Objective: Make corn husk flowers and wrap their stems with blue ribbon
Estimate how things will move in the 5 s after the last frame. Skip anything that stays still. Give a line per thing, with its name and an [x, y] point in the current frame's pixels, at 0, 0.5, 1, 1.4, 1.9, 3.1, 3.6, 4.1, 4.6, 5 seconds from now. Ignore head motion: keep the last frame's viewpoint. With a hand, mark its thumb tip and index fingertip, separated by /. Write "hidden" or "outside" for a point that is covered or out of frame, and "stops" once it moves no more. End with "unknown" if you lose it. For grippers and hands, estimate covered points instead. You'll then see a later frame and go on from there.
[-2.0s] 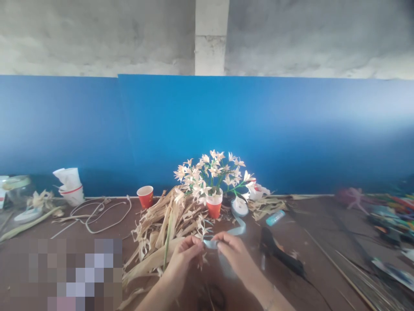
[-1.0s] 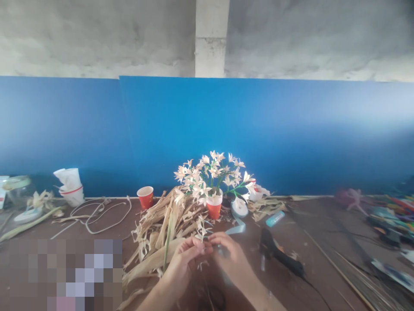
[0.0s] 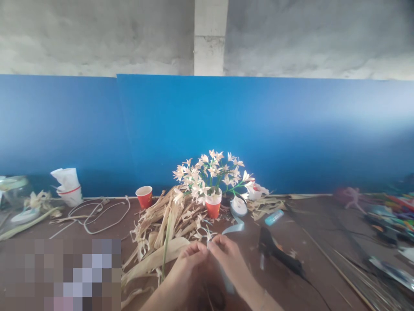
light blue ribbon: [211, 245] [211, 245] [211, 245] [212, 247] [212, 247] [212, 273] [214, 281] [218, 276] [215, 279] [210, 276]
corn husk flower with stem: [209, 237] [209, 237] [209, 237] [210, 238] [209, 238] [208, 248] [210, 249] [214, 258] [208, 251] [211, 251]
left hand: [207, 249]/[205, 255] [207, 250]/[206, 258] [208, 250]/[206, 256] [209, 252]/[207, 258] [209, 252]/[206, 258] [204, 244]/[204, 249] [210, 256]/[209, 253] [216, 262]/[218, 265] [208, 247]/[204, 253] [206, 244]/[204, 253]
right hand: [209, 242]/[212, 253] [210, 240]/[212, 250] [211, 242]/[212, 250] [210, 243]/[212, 251] [210, 242]/[212, 251] [220, 246]/[214, 251] [218, 250]/[214, 257] [214, 268]/[213, 272] [213, 255]/[210, 244] [213, 252]/[211, 252]

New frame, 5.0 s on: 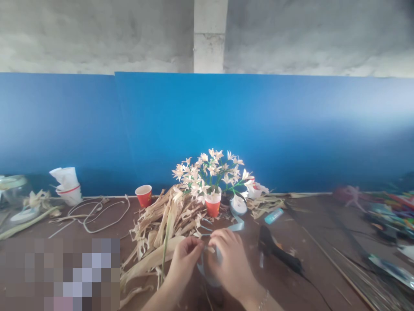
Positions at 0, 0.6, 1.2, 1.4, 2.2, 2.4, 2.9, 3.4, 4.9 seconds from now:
light blue ribbon: [210, 275] [208, 275] [214, 278] [216, 278] [212, 281] [213, 281] [219, 283] [207, 277] [216, 286]
corn husk flower with stem: [210, 250] [210, 249] [212, 257] [214, 262] [209, 252] [210, 255] [217, 270] [209, 250] [212, 256]
left hand: [205, 243]/[204, 251] [206, 244]/[205, 252] [209, 257]/[210, 257] [211, 259]/[211, 260] [205, 253]/[203, 258] [209, 255]/[203, 260] [214, 258]/[208, 261] [206, 245]/[202, 254] [209, 251]/[204, 256]
right hand: [213, 250]/[210, 251] [213, 250]/[211, 253] [214, 258]/[214, 260] [216, 261]/[216, 264] [216, 253]/[212, 256] [215, 254]/[212, 258] [216, 268]/[220, 272] [212, 255]/[208, 250] [214, 248]/[212, 252]

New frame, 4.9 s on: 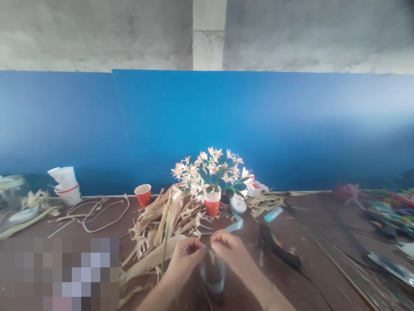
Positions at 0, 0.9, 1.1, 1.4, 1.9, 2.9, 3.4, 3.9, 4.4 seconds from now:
light blue ribbon: [216, 284] [218, 283] [218, 283] [215, 281] [207, 277] [213, 284] [210, 285] [217, 285] [212, 284]
corn husk flower with stem: [212, 255] [220, 274] [220, 275] [212, 255] [208, 248] [206, 248] [207, 246] [214, 263] [206, 247]
left hand: [209, 250]/[204, 255] [214, 259]/[211, 260] [215, 262]/[210, 265] [208, 247]/[203, 254] [205, 246]/[204, 253] [206, 247]/[202, 253] [207, 247]/[208, 248] [211, 251]/[207, 256] [205, 245]/[202, 253]
right hand: [213, 247]/[212, 250] [218, 268]/[215, 274] [219, 270]/[215, 276] [214, 248]/[213, 247] [214, 248]/[211, 252] [213, 251]/[211, 247] [217, 248]/[212, 251] [214, 259]/[214, 262] [214, 248]/[212, 244]

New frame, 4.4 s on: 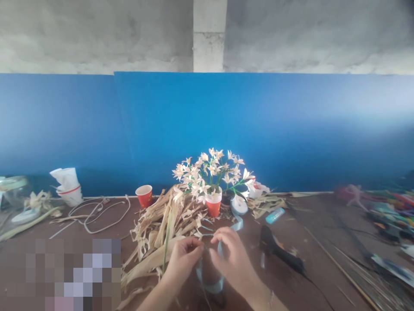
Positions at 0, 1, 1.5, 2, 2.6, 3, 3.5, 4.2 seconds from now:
corn husk flower with stem: [207, 248] [214, 263] [209, 249] [207, 247] [214, 265] [214, 261] [208, 249] [214, 261]
right hand: [215, 250]/[214, 245] [215, 260]/[216, 265] [214, 253]/[211, 252] [217, 250]/[212, 253] [214, 261]/[213, 265] [213, 256]/[213, 255] [214, 250]/[212, 255] [212, 255]/[212, 263]

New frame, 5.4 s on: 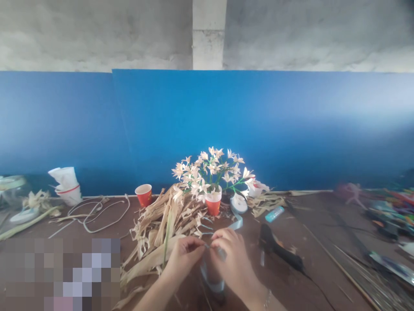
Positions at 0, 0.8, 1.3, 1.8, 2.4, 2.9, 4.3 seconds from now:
light blue ribbon: [214, 285] [217, 286] [213, 282] [218, 285] [210, 281] [209, 277] [218, 283]
corn husk flower with stem: [208, 247] [211, 258] [208, 247] [213, 261] [208, 246] [207, 245] [211, 258]
right hand: [215, 248]/[212, 252] [213, 256]/[211, 256] [214, 248]/[211, 254] [213, 261]/[215, 268] [216, 250]/[212, 253] [215, 248]/[212, 252] [210, 251]/[210, 258]

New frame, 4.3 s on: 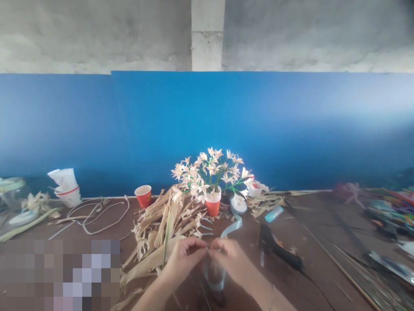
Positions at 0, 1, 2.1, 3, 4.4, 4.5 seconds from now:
light blue ribbon: [217, 284] [218, 284] [216, 285] [212, 269] [211, 259] [211, 260]
corn husk flower with stem: [211, 258] [210, 258] [209, 255] [207, 248] stops
right hand: [209, 251]/[210, 259] [210, 255]/[212, 262] [212, 252]/[212, 260] [213, 247]/[213, 255] stops

